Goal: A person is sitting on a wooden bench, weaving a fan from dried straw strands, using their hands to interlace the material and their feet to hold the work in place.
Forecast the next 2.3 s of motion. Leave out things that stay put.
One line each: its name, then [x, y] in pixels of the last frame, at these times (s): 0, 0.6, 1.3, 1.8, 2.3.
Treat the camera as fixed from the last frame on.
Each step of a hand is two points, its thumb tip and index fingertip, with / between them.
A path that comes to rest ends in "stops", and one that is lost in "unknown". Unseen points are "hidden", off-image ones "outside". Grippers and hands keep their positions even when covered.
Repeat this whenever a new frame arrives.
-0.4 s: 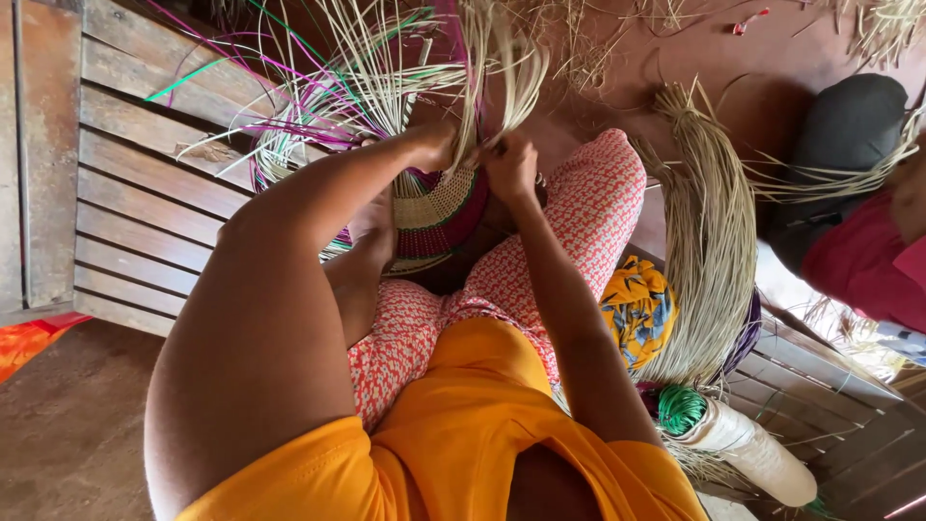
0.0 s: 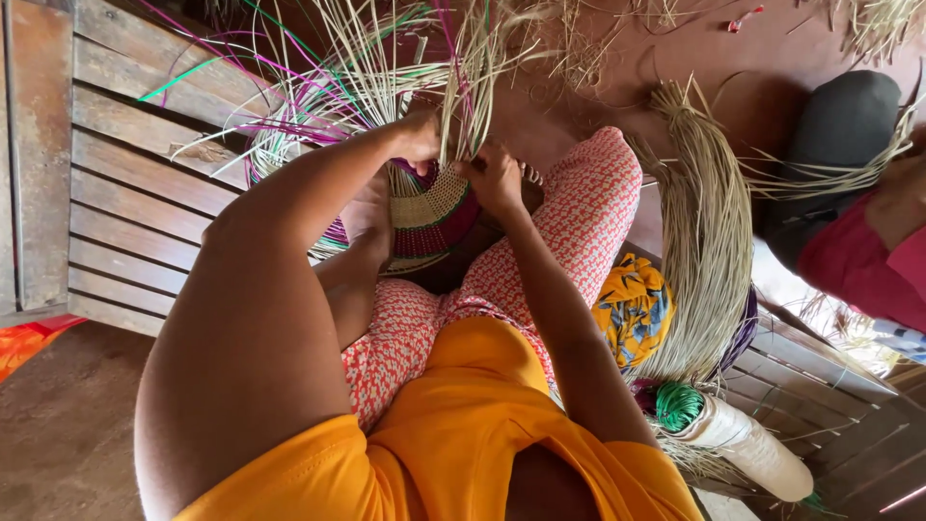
left hand: [451, 151]/[441, 160] [441, 168]/[429, 162] [426, 175]/[424, 159] [437, 173]/[440, 156] [447, 166]/[440, 166]
right hand: [447, 167]/[472, 168] [450, 160]/[463, 148] [458, 159]/[469, 148] [459, 167]/[483, 152] [459, 169]/[473, 155]

